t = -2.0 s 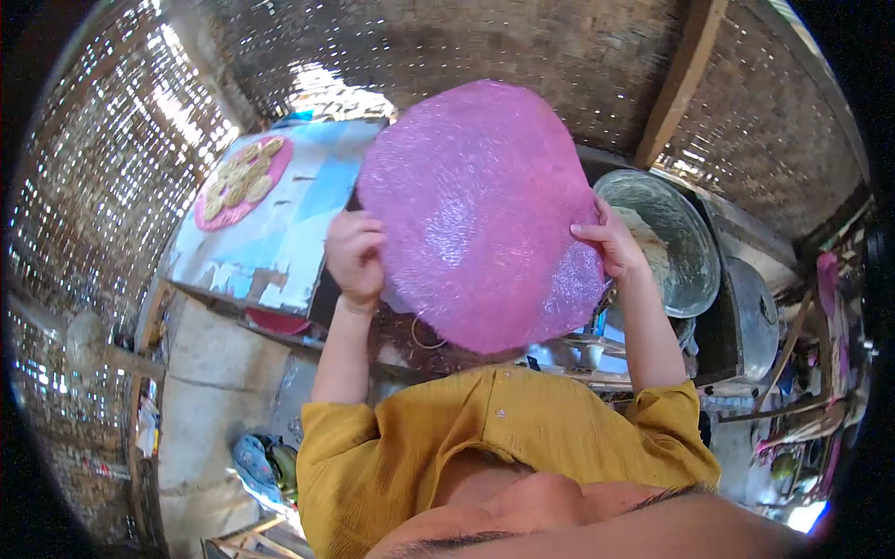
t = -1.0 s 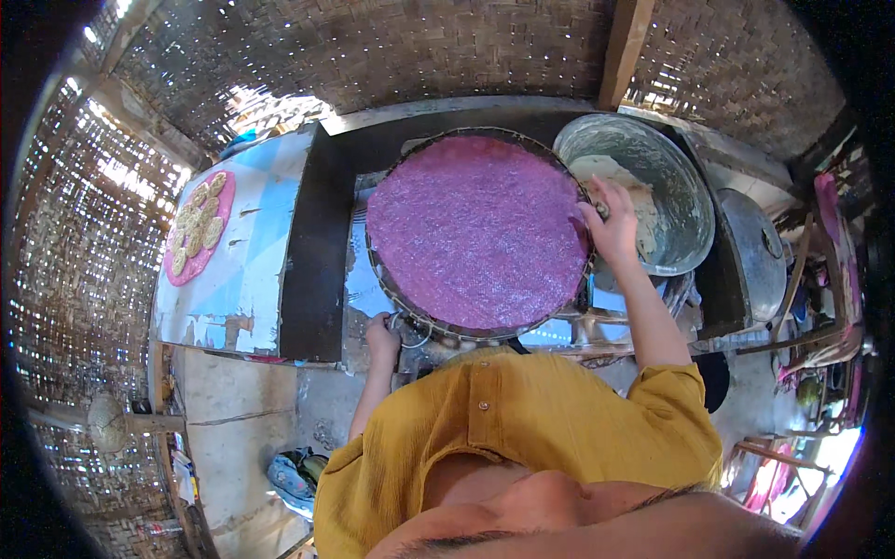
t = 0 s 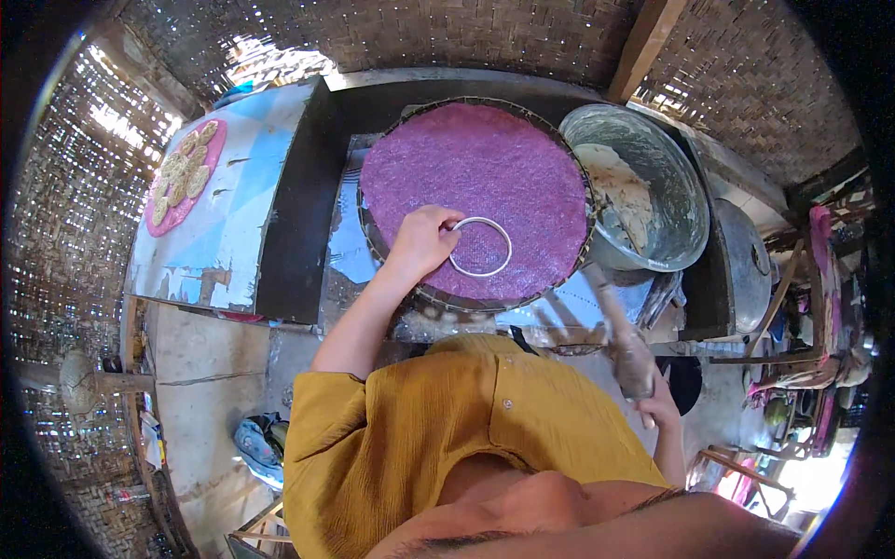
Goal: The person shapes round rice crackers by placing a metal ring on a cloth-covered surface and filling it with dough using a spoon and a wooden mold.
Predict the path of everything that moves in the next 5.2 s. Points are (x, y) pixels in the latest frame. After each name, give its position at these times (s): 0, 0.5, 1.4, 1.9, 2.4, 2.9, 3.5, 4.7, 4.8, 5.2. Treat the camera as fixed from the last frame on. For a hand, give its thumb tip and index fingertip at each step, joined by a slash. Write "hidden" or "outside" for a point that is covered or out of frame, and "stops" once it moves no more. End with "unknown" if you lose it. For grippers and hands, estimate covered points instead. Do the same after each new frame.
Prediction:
pale metal ring: (480, 247) (484, 251) (484, 251) (484, 251) (484, 251) (484, 251) (484, 251) (488, 256) (480, 230) (440, 223)
wooden press half with blue can barrel: (625, 356) (575, 277) (511, 224) (463, 215) (474, 218) (453, 218) (440, 162) (327, 245) stops
wooden press half with plunger: (636, 366) (646, 270) (560, 185) (516, 179) (524, 187) (501, 199) (485, 147) (288, 247) stops
left hand: (455, 234)/(459, 217) (447, 160)/(501, 134) (392, 97)/(444, 78) (349, 96)/(401, 75) (385, 106)/(425, 98) (364, 109)/(401, 106) (479, 201)/(483, 161) (331, 226)/(326, 205) stops
right hand: (636, 408)/(645, 355) (658, 349)/(590, 298) (624, 210)/(574, 251) (582, 216)/(554, 248) (602, 239)/(590, 265) (568, 253)/(565, 264) (557, 230)/(536, 195) (519, 250)/(531, 246) (511, 228)/(522, 227) (471, 212)/(479, 210)

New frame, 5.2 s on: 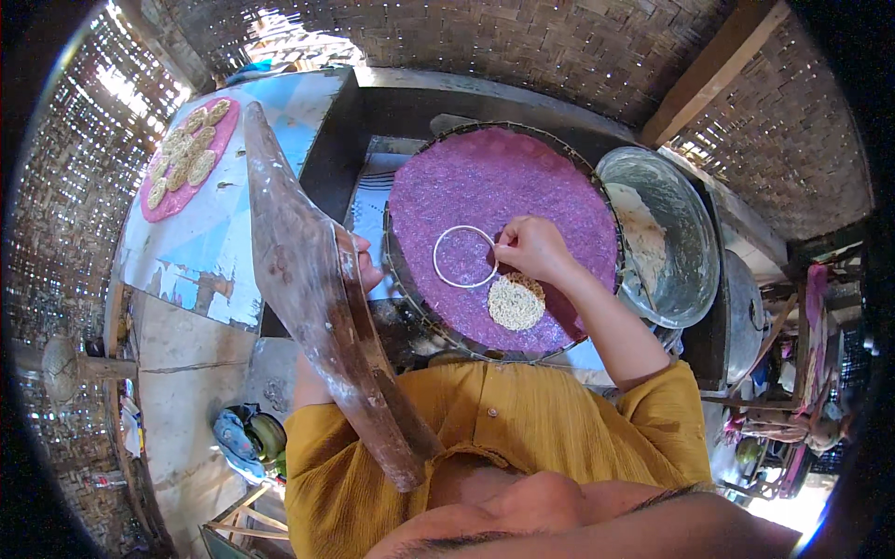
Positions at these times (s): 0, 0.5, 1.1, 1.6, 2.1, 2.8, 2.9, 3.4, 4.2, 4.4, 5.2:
wooden press half with blue can barrel: (352, 279) (326, 212) (504, 237) (486, 244) (498, 228) (511, 216) (540, 204) (709, 252) (672, 222) (628, 187) (323, 261)
wooden press half with plunger: (305, 279) (384, 229) (536, 211) (510, 219) (515, 207) (532, 196) (565, 189) (759, 207) (744, 240) (679, 185) (430, 239)
left hand: (358, 258)/(355, 230) (394, 240)/(381, 207) (337, 104)/(400, 74) (336, 125)/(385, 106) (353, 113)/(393, 104) (340, 108)/(415, 92) (459, 174)/(486, 136) (657, 249)/(657, 237) (694, 247)/(693, 224) (648, 183)/(642, 167) (295, 310)/(357, 248)
right hand: (501, 252)/(509, 250) (503, 274)/(491, 274) (596, 232)/(557, 274) (578, 241)/(562, 282) (582, 235)/(589, 271) (589, 263)/(565, 293) (609, 263)/(573, 294) (755, 228)/(787, 194) (789, 266)/(792, 263) (680, 233)/(682, 219) (649, 303)/(645, 302)

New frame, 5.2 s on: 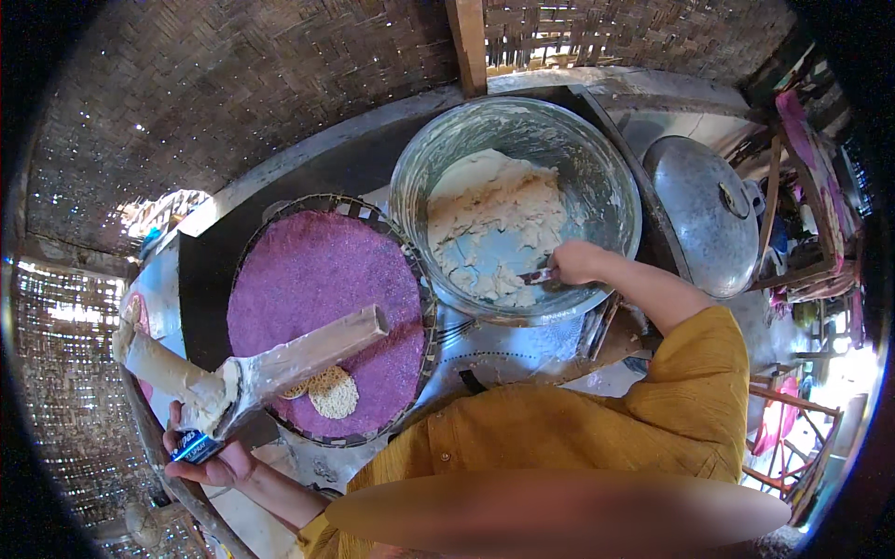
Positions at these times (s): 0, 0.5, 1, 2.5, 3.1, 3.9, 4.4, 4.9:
wooden press half with blue can barrel: (161, 454) (160, 453) (376, 291) (432, 242) (442, 245) (396, 215) (444, 234) (420, 229)
wooden press half with plunger: (224, 394) (273, 400) (445, 362) (471, 333) (482, 339) (458, 318) (480, 330) (472, 326)
long flat spoon: (536, 277) (518, 276) (593, 200) (421, 425) (451, 407) (479, 332) (471, 401) (465, 429)
left hand: (168, 477)/(165, 444) (174, 472)/(167, 434) (375, 301)/(374, 275) (444, 277)/(427, 236) (456, 283)/(431, 251) (413, 246)/(410, 210) (454, 269)/(431, 243) (437, 264)/(421, 237)
right hand: (560, 276)/(559, 275) (535, 278)/(534, 275) (648, 208)/(611, 191) (520, 295)/(528, 284) (500, 306)/(505, 298) (592, 251)/(606, 214) (522, 295)/(528, 279) (598, 276)/(622, 253)

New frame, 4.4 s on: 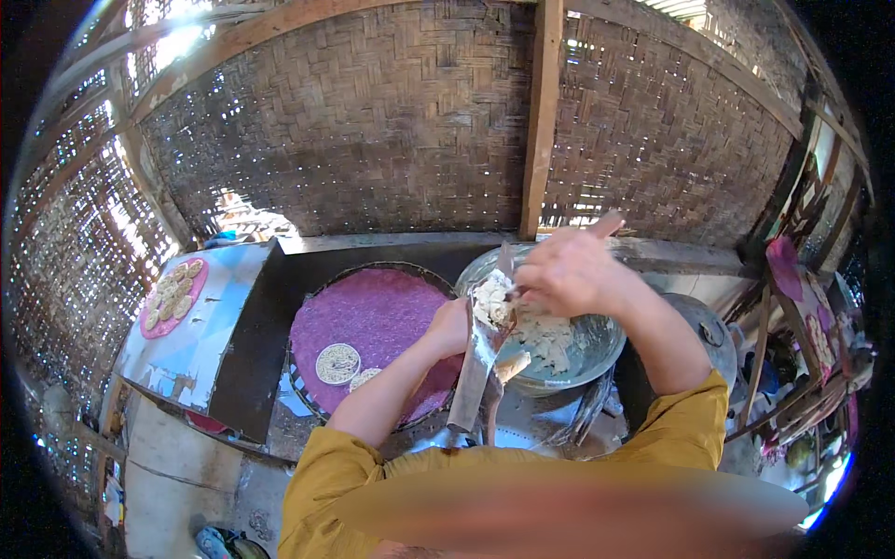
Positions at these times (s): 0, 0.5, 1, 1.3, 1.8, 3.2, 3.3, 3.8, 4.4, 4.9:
wooden press half with blue can barrel: (491, 305) (478, 297) (450, 274) (472, 276) (471, 274) (385, 271) (392, 275) (343, 279) (516, 349) (246, 313)
wooden press half with plunger: (496, 379) (492, 373) (484, 356) (504, 349) (501, 357) (447, 382) (450, 389) (434, 366) (470, 284) (382, 307)
long flat spoon: (522, 295) (526, 280) (542, 239) (515, 296) (525, 319) (513, 327) (509, 330) (513, 397) (523, 359) (494, 358)
left hand: (492, 327)/(479, 312) (482, 320)/(475, 305) (462, 295)/(459, 286) (484, 302)/(477, 287) (473, 295)/(471, 292) (393, 304)/(400, 296) (395, 308)/(400, 302) (366, 307)/(365, 291) (483, 345)/(475, 334) (301, 311)/(289, 285)
right hand: (541, 290)/(545, 279) (573, 270)/(581, 256) (579, 260)/(582, 249) (549, 310)/(557, 305) (545, 324)/(555, 314) (518, 338)/(523, 325) (506, 342)/(512, 329) (531, 404)/(538, 393) (524, 370)/(529, 370) (519, 335)/(507, 328)

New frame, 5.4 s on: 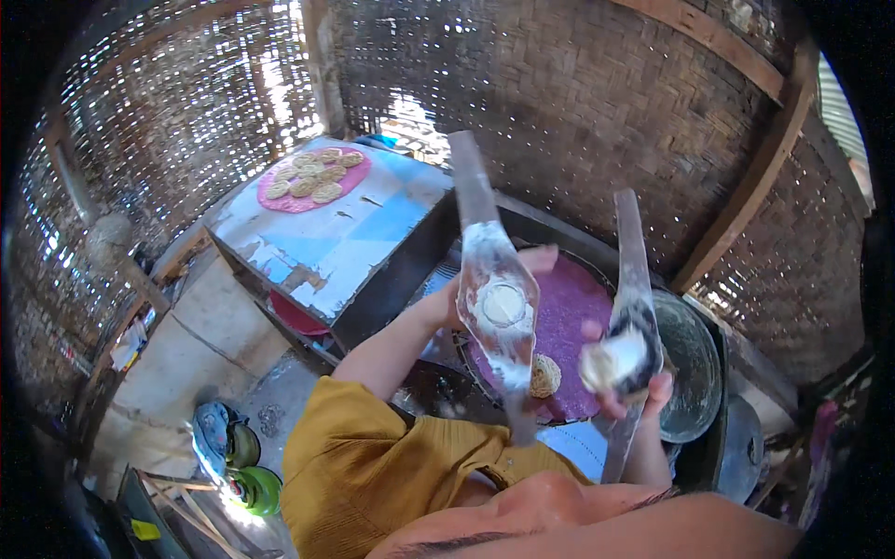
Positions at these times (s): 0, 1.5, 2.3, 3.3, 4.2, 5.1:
pale metal ring: (514, 334) (514, 334) (514, 334) (514, 334) (514, 334) (506, 301)
wooden press half with blue can barrel: (499, 303) (522, 330) (538, 311) (535, 308) (404, 279) (382, 273)
wooden press half with plunger: (629, 349) (596, 291) (577, 292) (563, 295) (366, 258) (344, 261)
left hand: (504, 292)/(529, 274) (456, 186)/(548, 129) (486, 198)/(516, 198) (480, 201)/(500, 209) (427, 267)/(421, 253) (378, 265)/(396, 263)
right hand: (671, 373)/(610, 319) (589, 388)/(561, 390) (611, 352)/(592, 360) (603, 358)/(586, 363) (544, 343)/(552, 350) (529, 302)/(536, 303)

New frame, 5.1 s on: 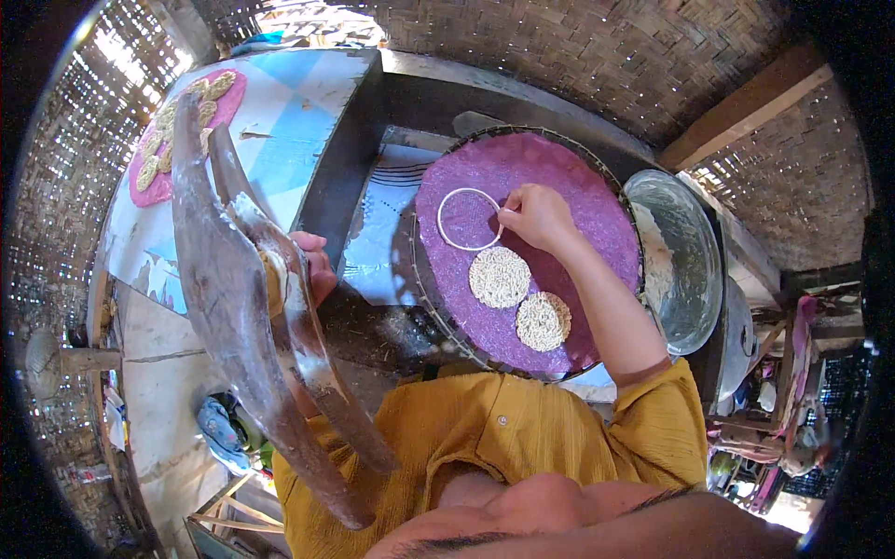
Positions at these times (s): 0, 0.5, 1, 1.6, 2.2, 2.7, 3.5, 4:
wooden press half with blue can barrel: (287, 273) (346, 234) (516, 230) (505, 205) (508, 179) (491, 199) (396, 157) (320, 274)
wooden press half with plunger: (228, 286) (406, 196) (574, 188) (540, 171) (528, 151) (514, 177) (441, 157) (291, 289)
left hand: (275, 268)/(300, 241) (371, 213)/(365, 200) (368, 61)/(435, 5) (358, 61)/(406, 60) (370, 51)/(412, 57) (352, 60)/(392, 73) (445, 170)/(442, 145) (330, 268)/(306, 246)
right hand: (501, 216)/(510, 211) (520, 270)/(468, 260) (629, 220)/(557, 270) (596, 194)/(557, 242) (588, 185)/(576, 224) (566, 212)/(560, 246) (525, 200)/(517, 195) (504, 209)/(512, 212)

